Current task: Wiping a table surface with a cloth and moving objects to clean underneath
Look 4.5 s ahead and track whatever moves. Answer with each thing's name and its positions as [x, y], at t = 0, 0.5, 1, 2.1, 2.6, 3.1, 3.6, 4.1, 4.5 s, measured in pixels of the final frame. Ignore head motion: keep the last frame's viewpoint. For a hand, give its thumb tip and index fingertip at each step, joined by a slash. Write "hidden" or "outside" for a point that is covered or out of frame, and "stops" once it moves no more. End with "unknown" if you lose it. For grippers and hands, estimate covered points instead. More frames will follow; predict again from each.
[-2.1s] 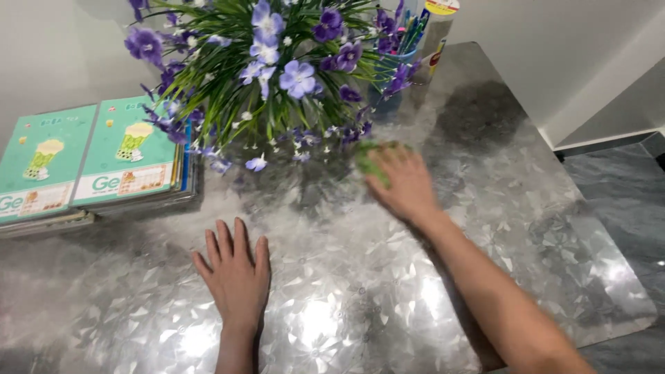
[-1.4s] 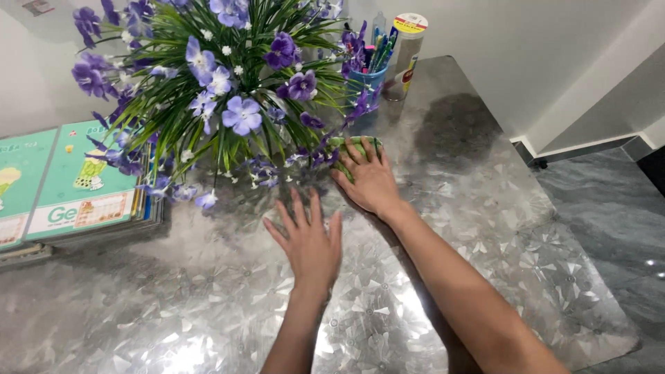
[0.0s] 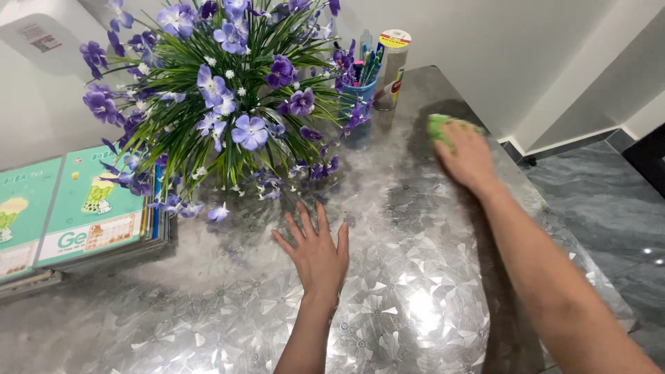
green cleaning cloth: [449, 131] [371, 162] [448, 144] [376, 199] [494, 158] [369, 212] [493, 168] [414, 199] [415, 227]
right hand: [430, 141]/[437, 124] [352, 176]/[356, 159] [429, 153]/[432, 137] [362, 220]/[360, 192] [461, 166]/[480, 149] [355, 233]/[352, 209] [474, 176]/[481, 162] [390, 211]/[399, 189] [407, 248]/[401, 222]

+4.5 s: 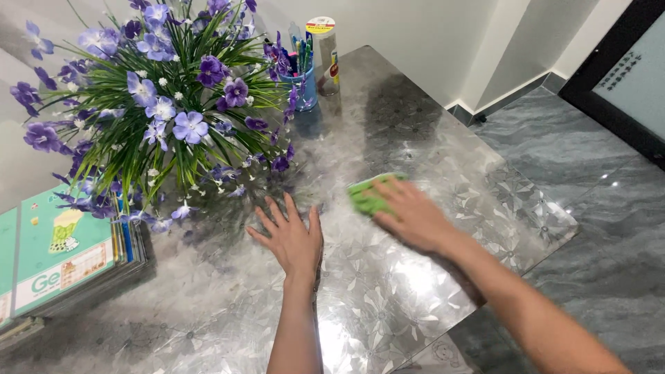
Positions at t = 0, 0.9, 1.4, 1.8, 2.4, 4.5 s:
green cleaning cloth: [376, 194] [375, 206] [460, 172] [454, 193] [508, 217] [433, 117]
right hand: [372, 214]/[364, 193] [357, 230]/[355, 202] [449, 185]/[451, 165] [431, 211]/[437, 187] [493, 236]/[493, 208] [409, 121]/[409, 110]

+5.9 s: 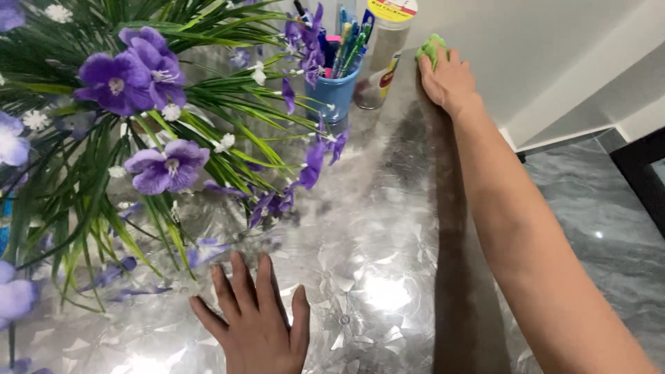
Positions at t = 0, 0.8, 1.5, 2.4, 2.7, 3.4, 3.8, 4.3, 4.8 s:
green cleaning cloth: [433, 53] [413, 102] [427, 93] [353, 208] [472, 167] [351, 245] [502, 186] [383, 251] [517, 223]
right hand: [423, 56]/[435, 46] [401, 114]/[395, 90] [414, 106]/[414, 81] [337, 237]/[329, 198] [449, 184]/[457, 155] [333, 279]/[326, 237] [478, 198]/[491, 170] [354, 278]/[352, 233] [490, 235]/[497, 202]

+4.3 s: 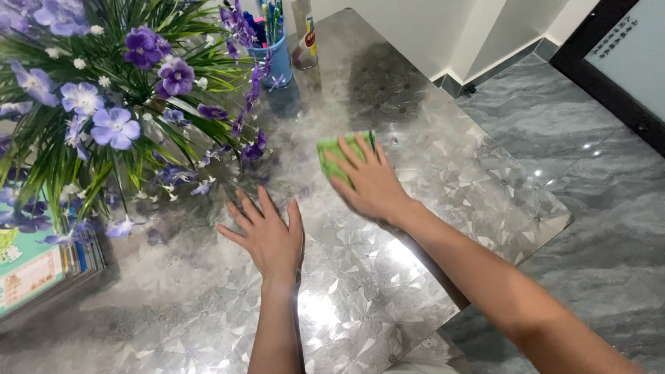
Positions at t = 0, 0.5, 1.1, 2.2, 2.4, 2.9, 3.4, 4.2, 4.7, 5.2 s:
green cleaning cloth: [346, 156] [440, 110] [368, 185] [400, 77] [427, 122] [448, 150] [389, 69] [528, 203] [433, 113] [392, 90]
right hand: [331, 180]/[322, 152] [423, 125]/[424, 102] [355, 216]/[343, 183] [382, 90]/[382, 67] [412, 143]/[408, 113] [429, 180]/[426, 140] [369, 80]/[369, 59] [520, 232]/[510, 190] [421, 133]/[415, 104] [375, 106]/[371, 80]

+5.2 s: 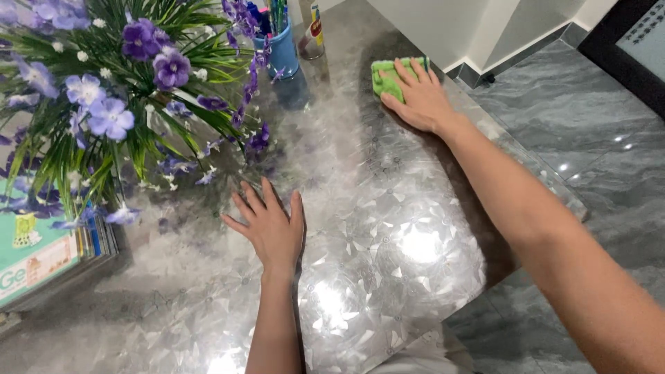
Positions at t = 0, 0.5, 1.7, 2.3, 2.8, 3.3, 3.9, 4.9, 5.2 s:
green cleaning cloth: [400, 79] [468, 228] [368, 157] [373, 211] [305, 133] [339, 295] [280, 195] [278, 347] [262, 272]
left hand: [295, 195]/[264, 180] [295, 194]/[262, 180] [296, 195]/[263, 181] [294, 193]/[262, 180] [288, 190]/[262, 180] [302, 233]/[281, 210] [299, 201]/[271, 181] [311, 348]/[274, 321] [292, 260]/[257, 244]
right hand: [381, 95]/[379, 69] [470, 255]/[445, 226] [354, 177]/[346, 151] [364, 240]/[348, 211] [286, 149]/[283, 128] [328, 340]/[311, 295] [273, 233]/[254, 202] [267, 172]/[270, 150] [262, 178]/[263, 155]

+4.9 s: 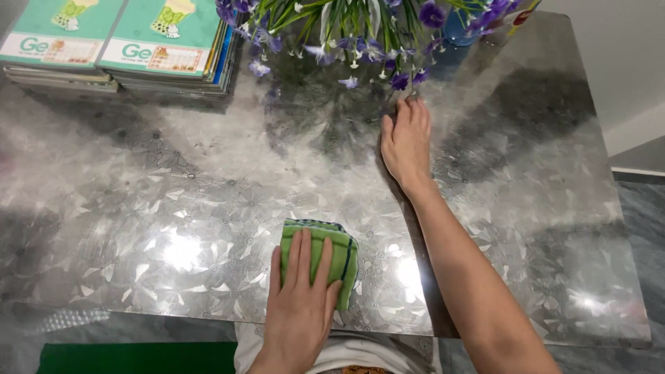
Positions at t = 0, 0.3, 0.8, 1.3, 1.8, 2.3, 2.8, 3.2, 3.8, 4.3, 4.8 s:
green cleaning cloth: [317, 262] [332, 194] [329, 126] [285, 259] [289, 142] [286, 155] [246, 229] [208, 151] [269, 165] [176, 144] [202, 167]
left hand: [341, 283]/[329, 240] [368, 203]/[341, 169] [357, 134]/[335, 105] [316, 271]/[289, 229] [317, 144]/[294, 118] [311, 165]/[291, 131] [276, 233]/[249, 198] [234, 148]/[209, 120] [295, 172]/[273, 144] [203, 134]/[169, 115] [223, 165]/[211, 141]
right hand: [389, 116]/[400, 100] [378, 119]/[390, 100] [380, 116]/[388, 99] [378, 120]/[390, 98] [375, 121]/[389, 97] [375, 119]/[389, 97] [325, 136]/[337, 108] [308, 142]/[320, 113] stops

